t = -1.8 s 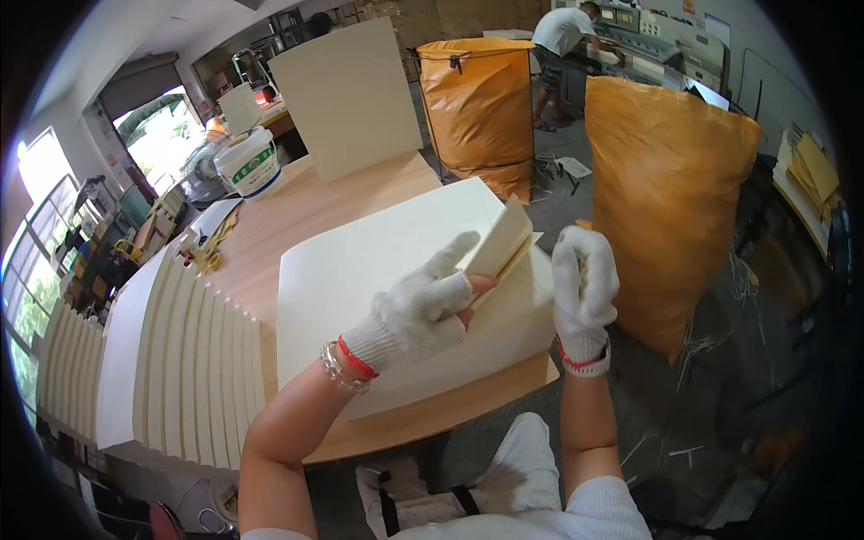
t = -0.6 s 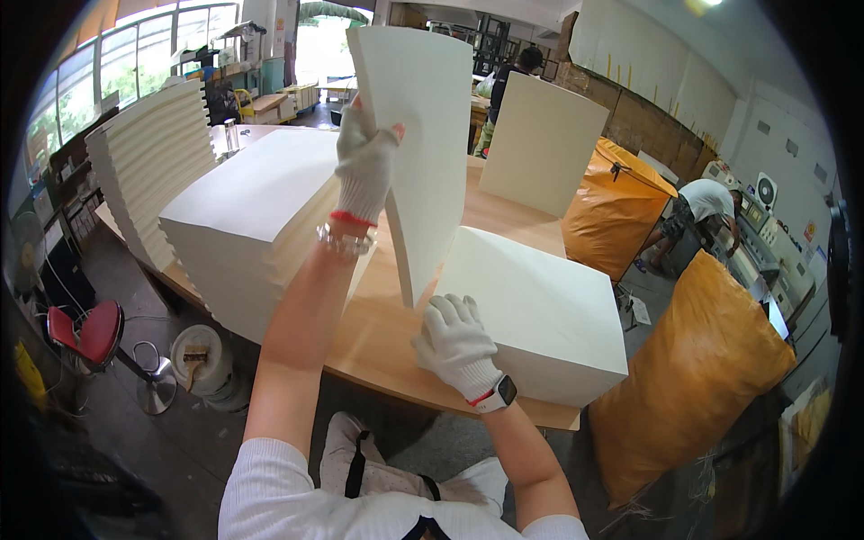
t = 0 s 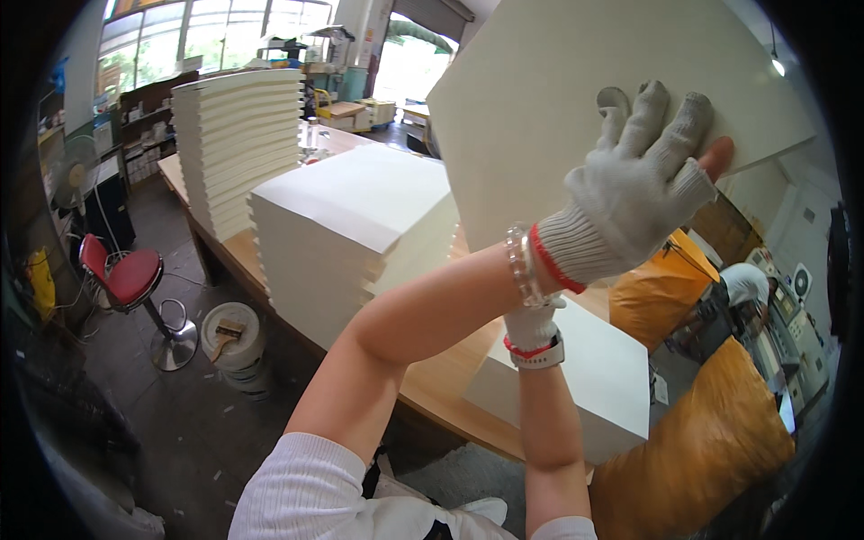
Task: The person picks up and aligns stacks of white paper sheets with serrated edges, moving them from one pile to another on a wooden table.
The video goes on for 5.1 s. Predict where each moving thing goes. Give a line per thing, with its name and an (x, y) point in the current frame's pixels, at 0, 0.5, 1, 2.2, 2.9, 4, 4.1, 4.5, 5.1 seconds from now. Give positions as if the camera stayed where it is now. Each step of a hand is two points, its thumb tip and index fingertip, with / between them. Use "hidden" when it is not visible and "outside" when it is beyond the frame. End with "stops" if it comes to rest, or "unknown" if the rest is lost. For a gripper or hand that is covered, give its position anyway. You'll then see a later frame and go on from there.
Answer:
batch of white paper sheets: (581, 121) (373, 181) (351, 178) (360, 168) stops
left hand: (677, 182)/(709, 139) (342, 134)/(346, 118) (251, 196)/(260, 174) (274, 213)/(254, 175) (596, 405)/(597, 401) (580, 406)/(601, 401) (596, 413)/(611, 403) (601, 411)/(625, 399) (595, 411)/(621, 397)
right hand: (558, 260)/(523, 230) (397, 205)/(401, 198) (355, 244)/(384, 232) (535, 362)/(536, 352) (638, 389)/(645, 405) (649, 403)/(659, 392) (648, 404)/(660, 393) (654, 396)/(653, 401) (656, 399)/(655, 399)

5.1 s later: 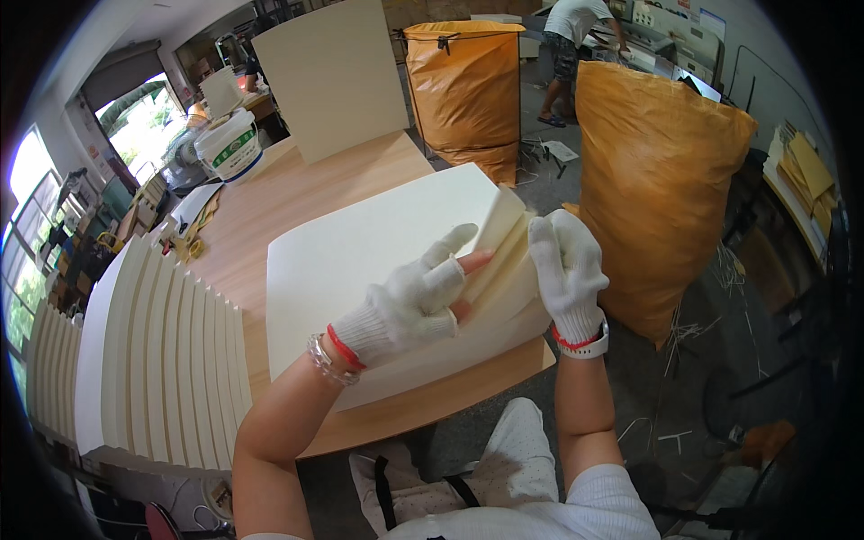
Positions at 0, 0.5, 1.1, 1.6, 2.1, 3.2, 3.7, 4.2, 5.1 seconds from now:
left hand: (465, 316)/(483, 271) (464, 312)/(482, 281) (461, 316)/(487, 280) (460, 311)/(482, 278) (459, 311)/(477, 279) (463, 308)/(476, 279) (473, 316)/(475, 286) (467, 317)/(480, 282) (441, 312)/(485, 289)

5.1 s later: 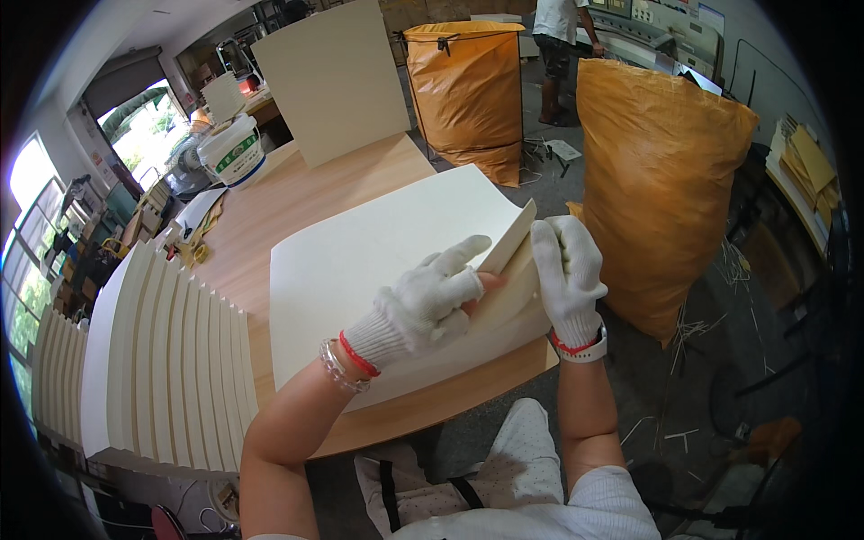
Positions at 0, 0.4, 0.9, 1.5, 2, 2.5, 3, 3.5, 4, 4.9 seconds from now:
left hand: (443, 314)/(487, 291) (473, 317)/(488, 281) (467, 315)/(485, 282) (472, 322)/(487, 284) (476, 321)/(488, 283) (457, 315)/(482, 289) (459, 316)/(483, 292) (455, 310)/(480, 294) (474, 322)/(483, 288) (471, 326)/(482, 291)

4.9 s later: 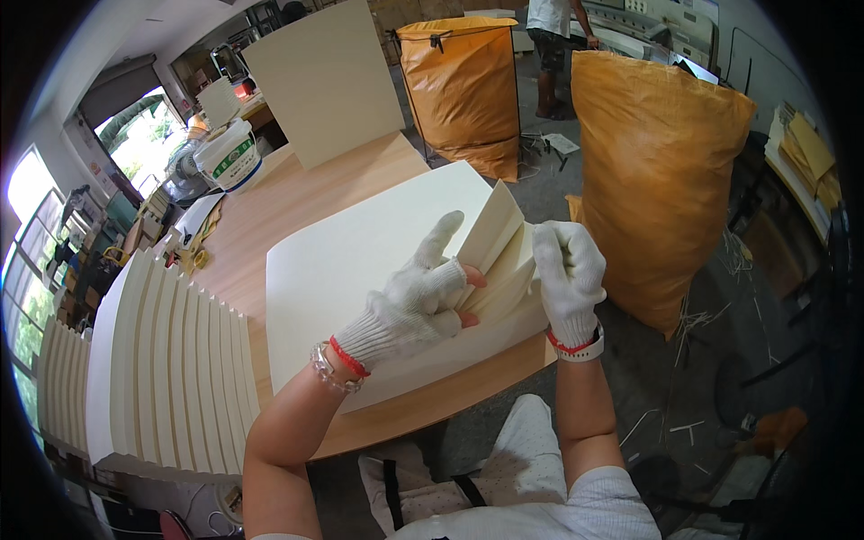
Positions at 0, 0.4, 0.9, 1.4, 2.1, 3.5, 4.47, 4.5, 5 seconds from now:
batch of white paper sheets: (381, 267) (384, 271) (357, 246) (184, 246) (98, 118) (112, 361) (116, 357) (115, 356) (106, 345)
left hand: (465, 324)/(475, 289) (461, 301)/(485, 272) (392, 246)/(387, 184) (127, 281)/(99, 264) unknown
right hand: (536, 231)/(539, 239) (509, 285)/(513, 272) (483, 290)/(477, 274) (311, 397)/(297, 380) (201, 313)/(168, 325) (134, 429)/(126, 388) (140, 433)/(119, 389) (141, 436)/(118, 390) (518, 281)/(523, 265)

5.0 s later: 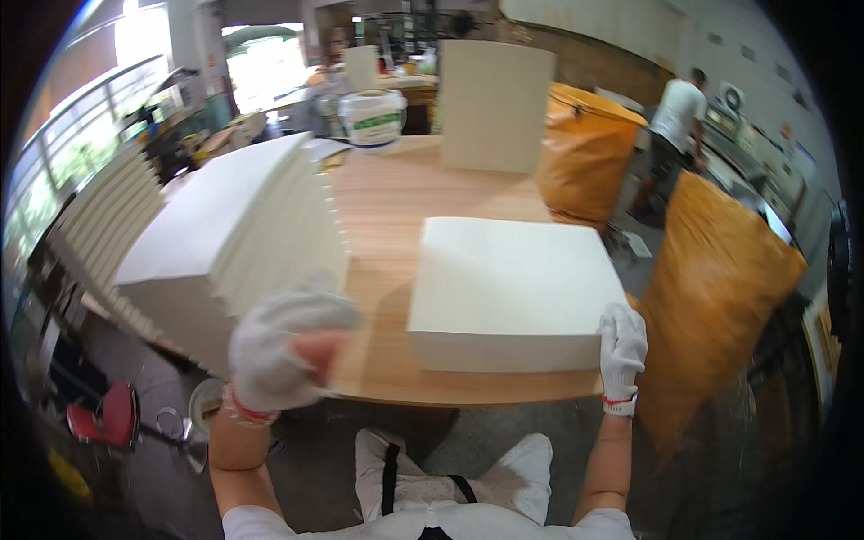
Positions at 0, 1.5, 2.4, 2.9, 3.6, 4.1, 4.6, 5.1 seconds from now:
left hand: (335, 335)/(343, 328) (548, 325)/(580, 310) (573, 333)/(583, 309) (566, 326)/(595, 303) (565, 321)/(593, 304) (573, 330)/(587, 306) (570, 334)/(588, 305) (565, 334)/(584, 310)
right hand: (607, 319)/(613, 310) (630, 281)/(631, 296) (626, 288)/(631, 278) (626, 287)/(629, 279) (632, 285)/(635, 282) stops

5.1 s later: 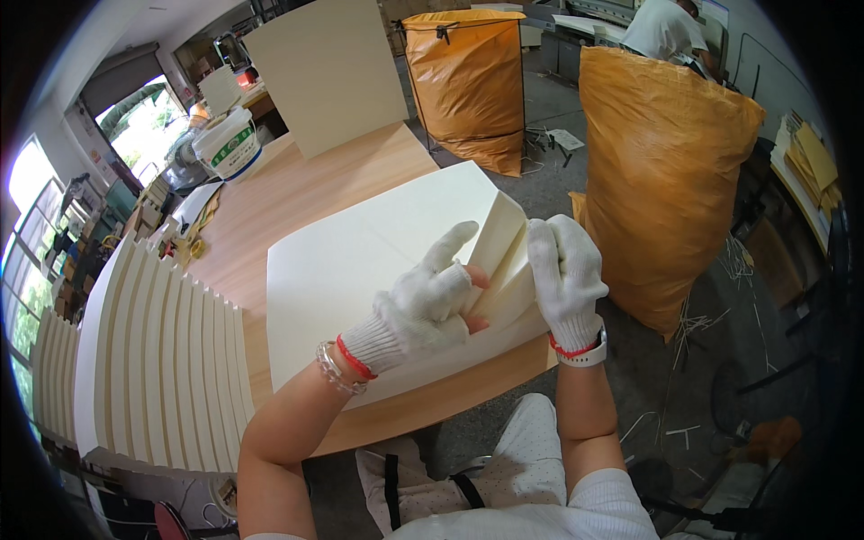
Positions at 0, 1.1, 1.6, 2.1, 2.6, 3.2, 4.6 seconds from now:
left hand: (470, 324)/(482, 287) (471, 328)/(482, 283) (470, 323)/(484, 289) (470, 324)/(487, 281) (451, 315)/(489, 284) (466, 321)/(484, 287) (472, 323)/(489, 289)
right hand: (533, 235)/(536, 234) (534, 230)/(543, 248) stops

